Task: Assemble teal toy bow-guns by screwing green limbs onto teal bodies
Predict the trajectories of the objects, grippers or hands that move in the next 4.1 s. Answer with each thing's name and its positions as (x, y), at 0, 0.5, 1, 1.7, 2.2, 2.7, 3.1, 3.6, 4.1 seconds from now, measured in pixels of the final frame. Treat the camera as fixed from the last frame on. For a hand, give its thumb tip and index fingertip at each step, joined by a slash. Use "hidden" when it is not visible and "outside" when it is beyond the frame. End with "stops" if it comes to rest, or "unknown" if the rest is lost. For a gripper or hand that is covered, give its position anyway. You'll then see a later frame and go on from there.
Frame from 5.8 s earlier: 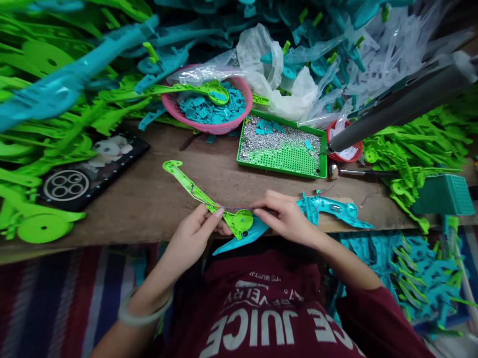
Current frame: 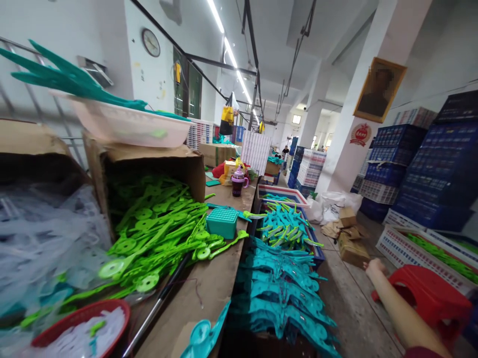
teal bow body: (202, 336) (202, 336) outside outside outside outside outside outside outside

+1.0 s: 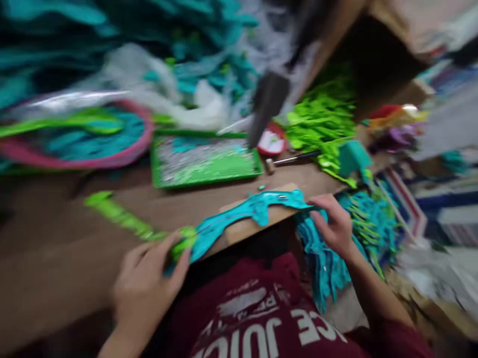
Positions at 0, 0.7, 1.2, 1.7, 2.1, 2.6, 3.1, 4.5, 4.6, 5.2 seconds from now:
green limb half with wiring: (138, 225) (123, 236) (117, 238) (121, 238) (126, 237) (128, 236) (132, 233) (133, 226) stops
teal bow body: (254, 208) (261, 207) (261, 206) (263, 206) (263, 203) (258, 208) (254, 213) (240, 223) (249, 219) (254, 208)
left hand: (185, 252)/(179, 236) (172, 253)/(169, 237) (167, 256)/(165, 245) (171, 256)/(170, 246) (171, 260)/(183, 244) (185, 243)/(183, 249) (189, 242)/(198, 239) (195, 237)/(218, 225) (197, 236)/(221, 226) (227, 221)/(230, 221)
right hand: (313, 216)/(309, 207) (182, 241)/(187, 243) (173, 253)/(181, 253) (192, 240)/(195, 244) (200, 236)/(203, 238) (212, 223)/(203, 232) (225, 218)/(214, 221) (246, 209)/(236, 210) (266, 145)/(256, 144) (294, 62)/(279, 89)

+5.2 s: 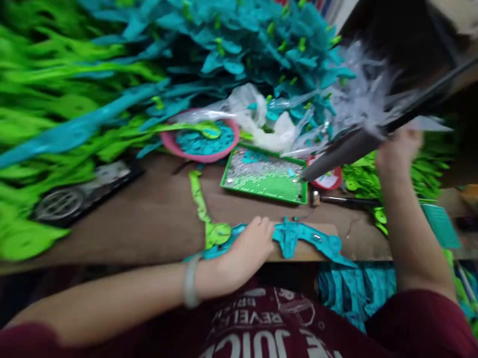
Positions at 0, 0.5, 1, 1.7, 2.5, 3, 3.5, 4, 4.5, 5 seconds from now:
green limb half with wiring: (203, 212) (203, 212) (201, 209) (207, 210) (197, 198) (198, 202) (200, 201) (200, 199) (202, 204) (203, 210)
clear plastic blade: (422, 124) (174, 266) (201, 261) (152, 206) (116, 204) stops
left hand: (261, 239)/(264, 241) (156, 251)/(186, 253) (192, 275)/(209, 244) (154, 208)/(149, 198) (210, 225)/(214, 225) (207, 231)/(216, 228) (218, 230)/(212, 232) (217, 228)/(212, 232) (215, 230)/(210, 238) (213, 232)/(219, 234)
right hand: (386, 115)/(356, 134) (233, 267)/(228, 251) (213, 228)/(212, 229) (225, 229)/(222, 235) (221, 231)/(219, 237) (221, 248)/(218, 237) (222, 249)/(220, 239) (222, 250)/(219, 239) (249, 240)/(249, 242) (243, 238)/(245, 243)

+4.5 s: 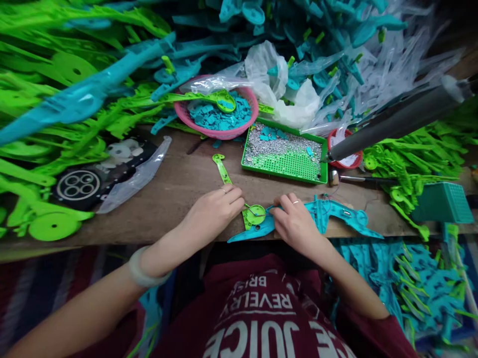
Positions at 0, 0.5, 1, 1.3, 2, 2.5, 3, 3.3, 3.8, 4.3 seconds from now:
green limb half with wiring: (226, 179) (229, 185) (231, 186) (231, 186) (230, 186) (230, 187) (232, 188) (233, 186) (237, 186) (239, 187)
teal bow body: (319, 213) (316, 211) (319, 212) (321, 213) (321, 212) (321, 214) (322, 209) (324, 209) (332, 211) (333, 210)
left hand: (240, 205)/(235, 213) (240, 207)/(245, 209) (241, 207)/(245, 210) (242, 209)/(246, 210) (246, 218)/(246, 215) (251, 219)/(248, 217) (255, 218)/(250, 218) (261, 217)/(253, 216) (267, 215)/(274, 213) (269, 219)/(276, 214)
right hand: (275, 215)/(273, 217) (269, 213)/(270, 218) (257, 222)/(263, 226) (258, 215)/(256, 217) (262, 216)/(260, 218) (267, 228)/(263, 227) (274, 221)/(268, 218) (278, 217)/(270, 213) (290, 212)/(280, 214) (290, 211)/(283, 211)

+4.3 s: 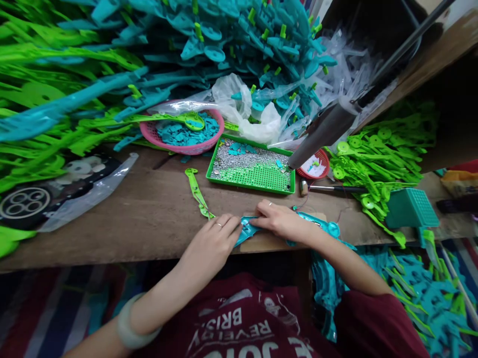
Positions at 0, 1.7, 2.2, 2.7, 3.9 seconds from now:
teal bow body: (297, 220) (304, 221) (299, 222) (293, 222) (287, 223)
clear plastic blade: (93, 198) hidden hidden hidden (101, 182)
left hand: (232, 233)/(242, 228) (253, 234)/(268, 230) unknown
right hand: (258, 224)/(252, 224) (273, 223)/(263, 218) unknown

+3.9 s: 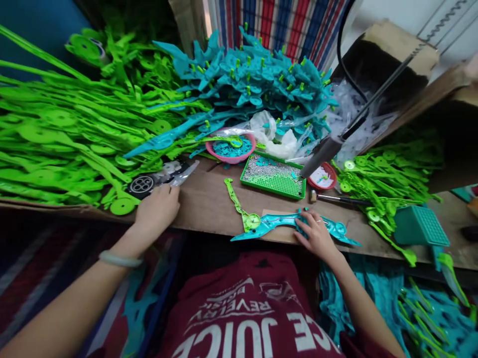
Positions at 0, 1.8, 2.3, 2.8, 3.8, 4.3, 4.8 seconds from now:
green limb half with wiring: (240, 208) (240, 206) (229, 196) (229, 196) (242, 203) (240, 205) (238, 207)
teal bow body: (296, 222) (299, 215) hidden hidden (289, 219) (287, 215) (292, 214)
clear plastic blade: (181, 176) (232, 210) (228, 206) stops
green limb cover: hidden hidden hidden (152, 103) (241, 202) (241, 203) (238, 204)
left hand: (177, 197)/(181, 197) (233, 186)/(216, 190) (158, 47)/(156, 57) (147, 85)/(140, 82) (242, 237)/(244, 220) (240, 239)/(244, 221) (238, 238)/(243, 224)
right hand: (296, 231)/(295, 221) (250, 244)/(249, 220) unknown

